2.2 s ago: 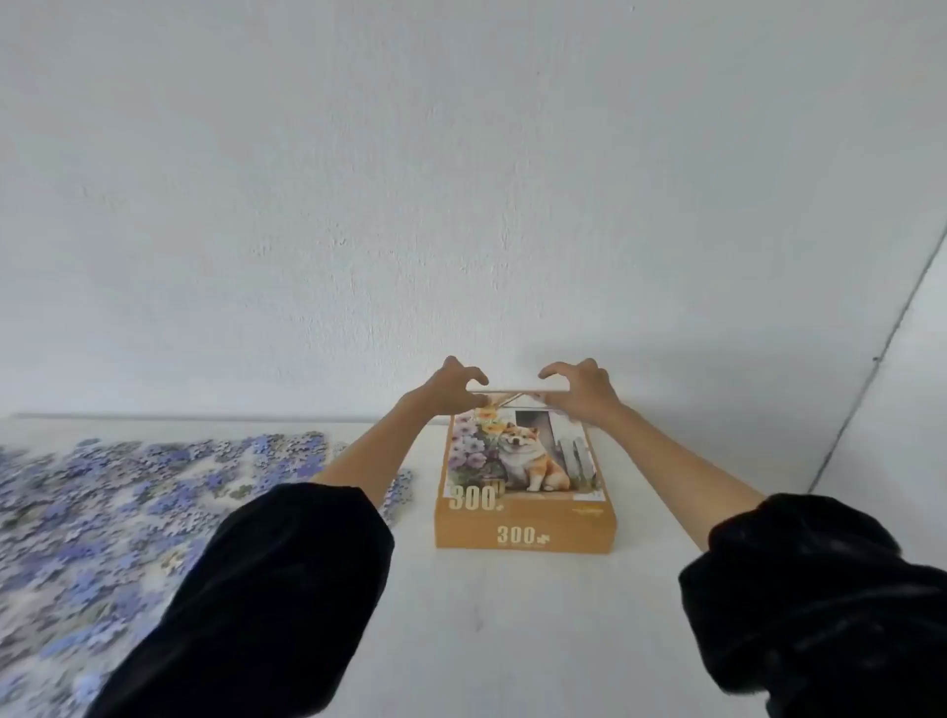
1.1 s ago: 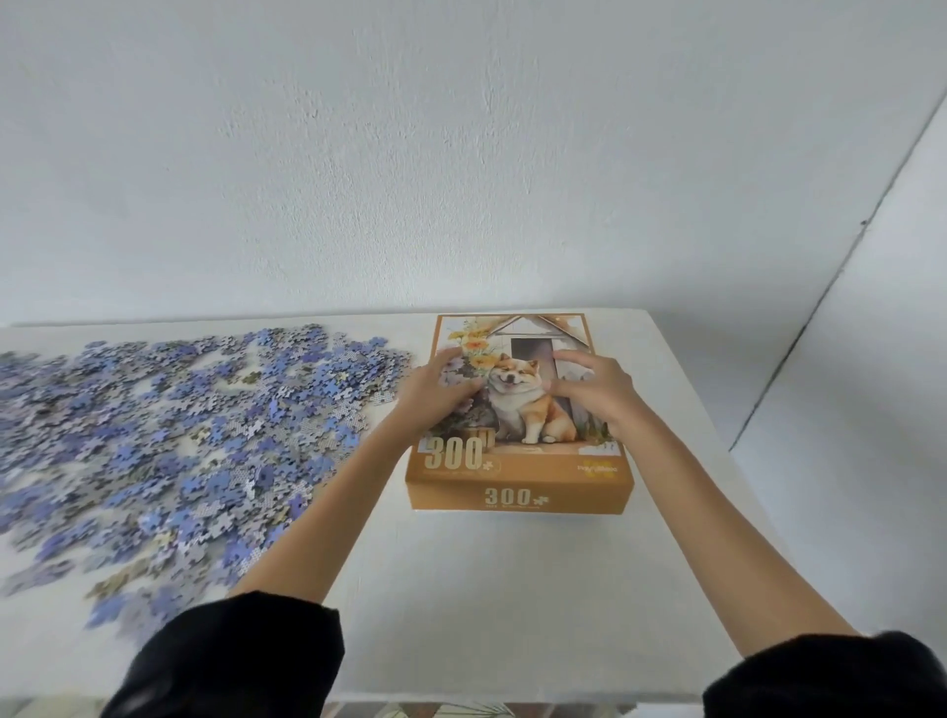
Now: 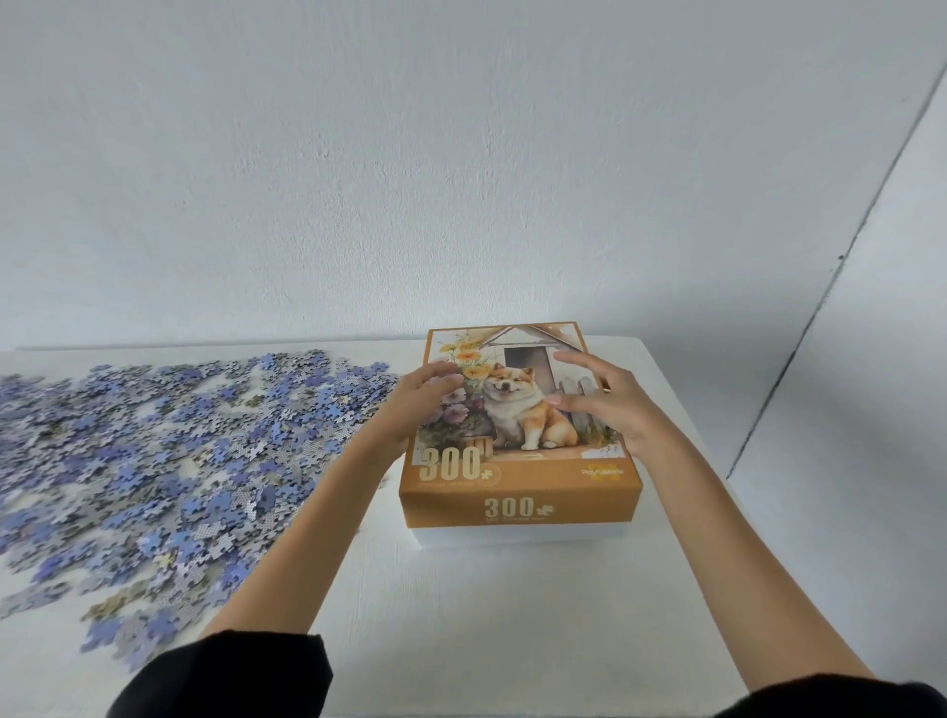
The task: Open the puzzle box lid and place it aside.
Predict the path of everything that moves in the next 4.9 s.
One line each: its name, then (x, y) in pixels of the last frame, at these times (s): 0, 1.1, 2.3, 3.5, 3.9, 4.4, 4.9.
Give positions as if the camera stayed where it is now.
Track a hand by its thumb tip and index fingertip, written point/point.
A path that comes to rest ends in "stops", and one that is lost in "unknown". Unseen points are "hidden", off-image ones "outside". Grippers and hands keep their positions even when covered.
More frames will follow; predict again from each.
orange puzzle box lid with dog picture: (515, 412) (600, 355) (608, 360) stops
white puzzle box bottom: (518, 530) (518, 530) (518, 530) (518, 530) (467, 463) (454, 382) (468, 340)
left hand: (461, 376)/(464, 366) (538, 320)/(534, 299) (585, 351)/(563, 328) (457, 388)/(451, 374) (420, 443)/(418, 416) (407, 357)/(412, 341) (428, 322)/(435, 309)
right hand: (547, 397)/(553, 353) (631, 344)/(654, 301) (629, 349)/(637, 327) (513, 399)/(511, 367) (518, 447)/(515, 416) (501, 367)/(502, 342) (505, 335)/(502, 316)

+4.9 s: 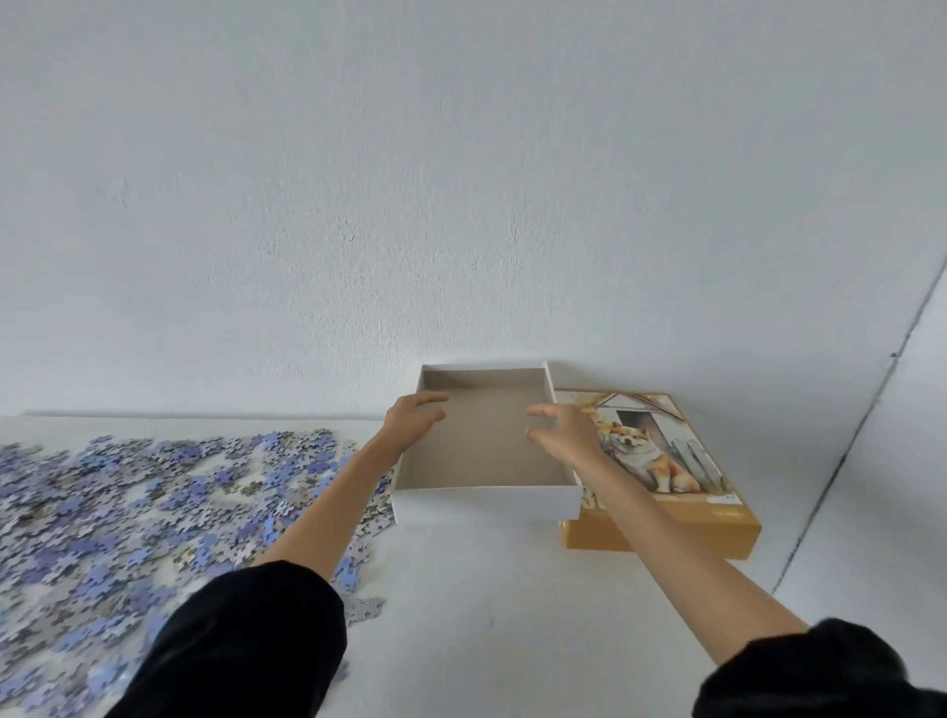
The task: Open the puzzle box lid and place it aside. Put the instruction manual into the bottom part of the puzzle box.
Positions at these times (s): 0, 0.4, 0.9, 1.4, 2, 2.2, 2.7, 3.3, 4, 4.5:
orange puzzle box lid with dog picture: (651, 462) (651, 462) (651, 462) (651, 462) (651, 462) (651, 462) (633, 460) (442, 440) stops
white puzzle box bottom: (485, 441) (475, 452) (484, 463) (484, 464) (484, 465) (485, 464) (477, 464) (462, 474) stops
left hand: (443, 413)/(451, 398) (435, 426)/(440, 410) (443, 440)/(448, 420) (446, 442)/(447, 417) (446, 446)/(446, 421) (452, 445)/(448, 419) (444, 443)/(446, 421) (432, 431)/(437, 410) (161, 443)/(167, 423) outside
right hand: (526, 432)/(523, 410) (508, 448)/(507, 423) (513, 460)/(509, 444) (528, 454)/(538, 430) (547, 442)/(541, 425) (584, 448)/(581, 418) (629, 449)/(645, 425) (596, 430)/(606, 408) (272, 459)/(284, 427) outside

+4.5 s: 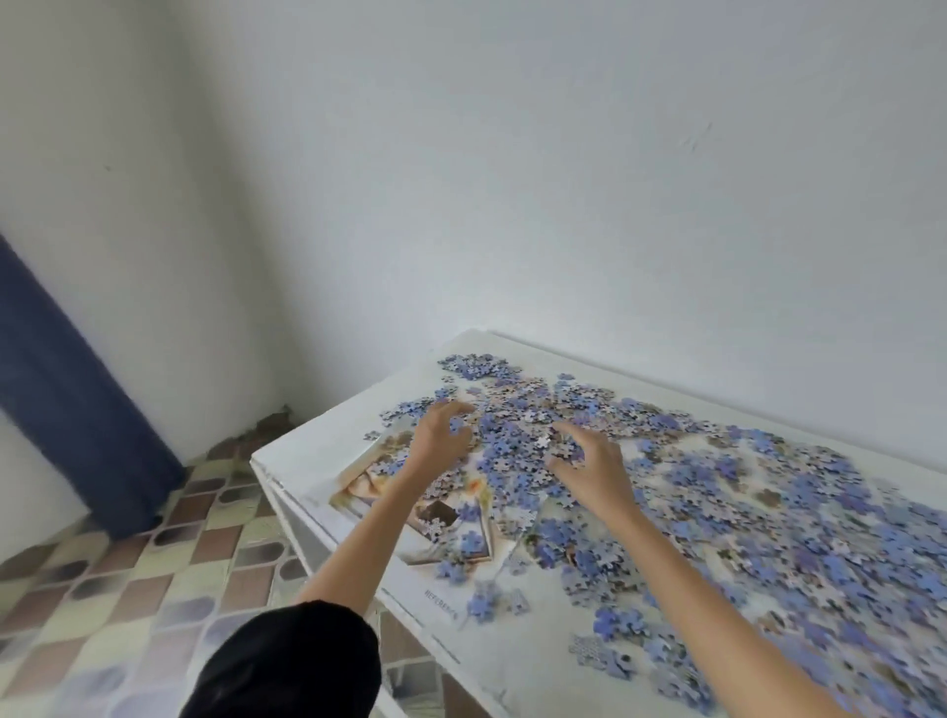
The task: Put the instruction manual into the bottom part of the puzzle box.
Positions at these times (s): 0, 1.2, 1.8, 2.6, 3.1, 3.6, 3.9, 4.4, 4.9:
instruction sheet with dog picture: (422, 511) (410, 487) (446, 379) (563, 384) (705, 450) outside outside outside outside
left hand: (466, 429)/(471, 409) (393, 397)/(399, 374) (401, 316)/(405, 297) (482, 387)/(476, 376) (646, 390)/(656, 350) outside/(944, 419) outside outside outside
right hand: (545, 452)/(555, 417) (464, 453)/(474, 402) (493, 385)/(499, 383) (582, 421)/(631, 388) (783, 476)/(770, 417) outside outside outside outside

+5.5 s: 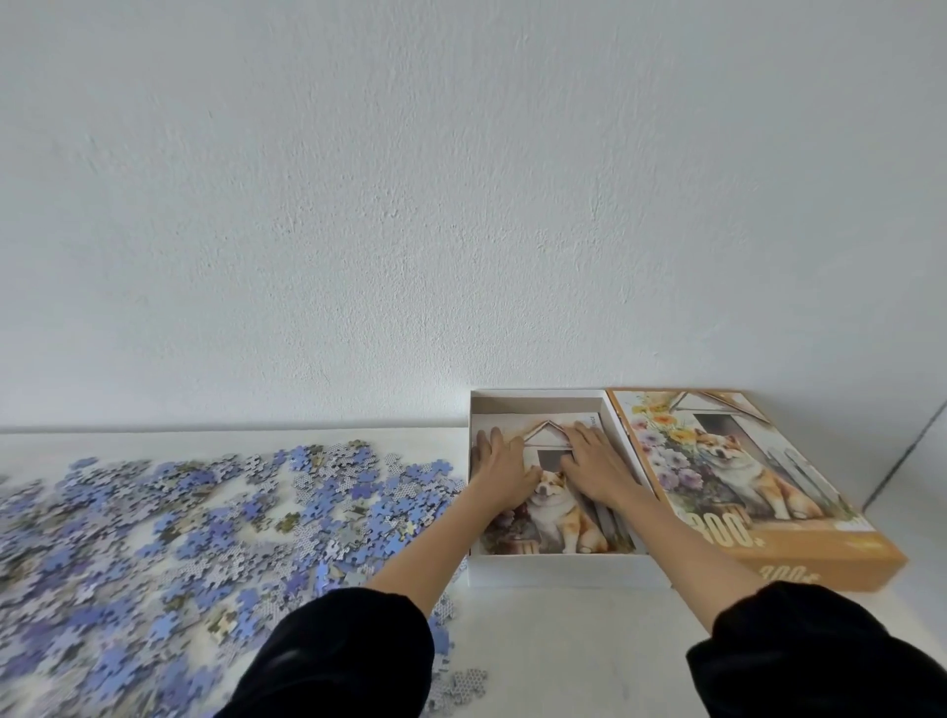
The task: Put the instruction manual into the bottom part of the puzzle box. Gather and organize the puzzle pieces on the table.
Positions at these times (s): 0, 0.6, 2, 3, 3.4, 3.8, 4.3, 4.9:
pile of blue and grey puzzle pieces: (222, 563) (222, 563) (222, 563) (222, 563) (231, 602) (236, 605) (214, 614) (212, 613)
left hand: (536, 464)/(516, 437) (532, 452)/(512, 435) (35, 571)/(65, 543) (37, 538)/(61, 527) (70, 505)/(92, 498) (79, 509)/(100, 502) (76, 513)/(95, 508) (75, 513)/(92, 508)
right hand: (566, 452)/(564, 425) (566, 450)/(555, 422) (189, 563)/(203, 530) (373, 521)/(402, 485) (397, 510)/(435, 476) (358, 519)/(391, 487) (364, 524)/(421, 487) (367, 489)/(382, 476)

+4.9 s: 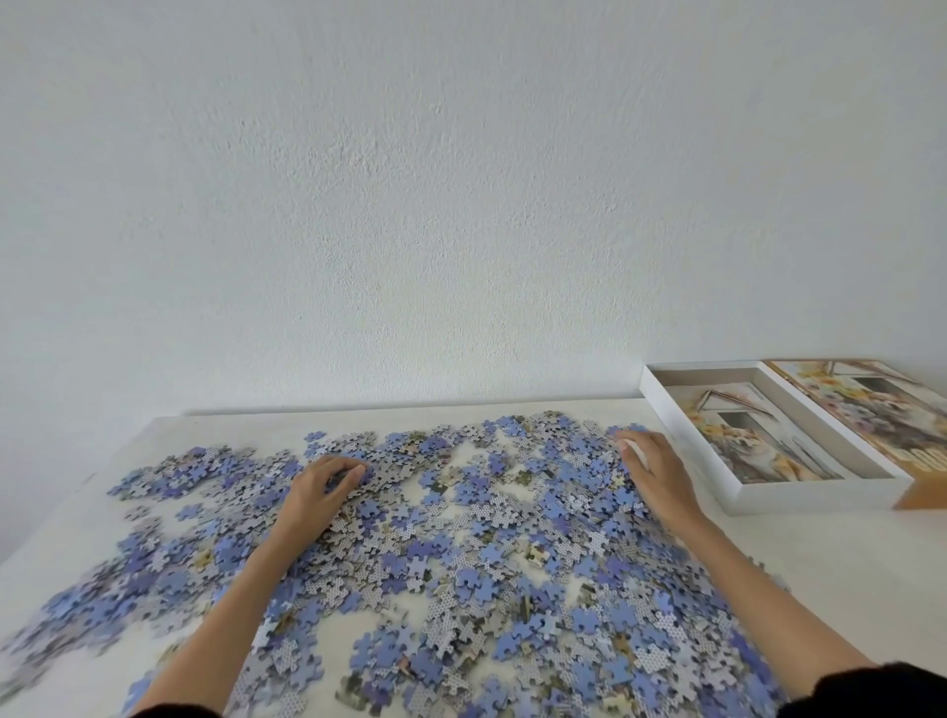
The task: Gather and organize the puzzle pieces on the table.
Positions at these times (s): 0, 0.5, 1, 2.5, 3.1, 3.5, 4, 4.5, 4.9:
pile of blue and grey puzzle pieces: (451, 563) (452, 561) (448, 558) (426, 555) (429, 553) (428, 552) (411, 560) (418, 555) (420, 557)
left hand: (360, 470)/(369, 467) (359, 470)/(365, 467) (358, 470)/(364, 467) (359, 469)/(366, 467) (360, 471)/(367, 470) (348, 462)/(359, 457) (139, 495)/(154, 495) (163, 512)/(184, 498) (100, 493)/(122, 488)
right hand: (618, 441)/(612, 434) (617, 445)/(621, 419) (586, 426)/(582, 411) (521, 425)/(517, 425) (587, 423)/(568, 424) (531, 423)/(523, 416) (461, 467)/(456, 447) stops

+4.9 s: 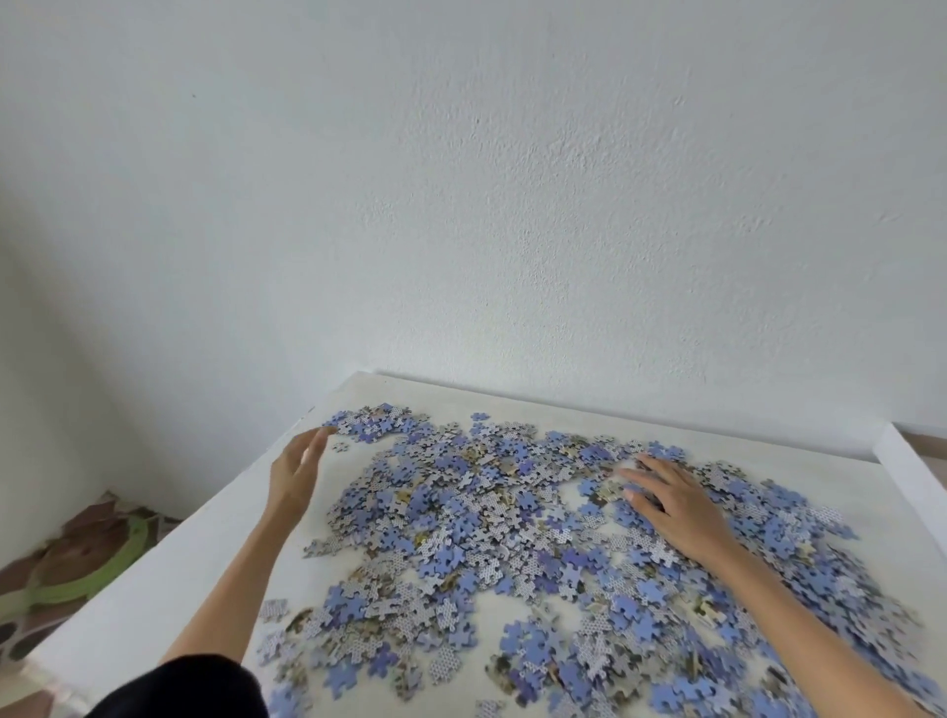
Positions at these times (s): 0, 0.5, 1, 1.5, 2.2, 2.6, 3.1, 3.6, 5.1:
pile of blue and grey puzzle pieces: (555, 560) (562, 556) (565, 547) (570, 549) (580, 545) (581, 541) (579, 545) (573, 544) (519, 539)
left hand: (325, 426)/(336, 425) (342, 404)/(333, 399) (399, 410)/(411, 404) (432, 382)/(442, 392) (491, 388)/(504, 407) (512, 386)/(524, 403) (573, 414)/(580, 436) (529, 399)/(539, 414) (414, 397)/(435, 410)
right hand: (633, 492)/(618, 464) (630, 489)/(617, 465) (630, 488)/(618, 463) (629, 486)/(617, 463) (630, 485)/(618, 464) (651, 440)/(641, 431) (616, 451)/(596, 440) (605, 445)/(583, 439) (495, 431)/(484, 412)

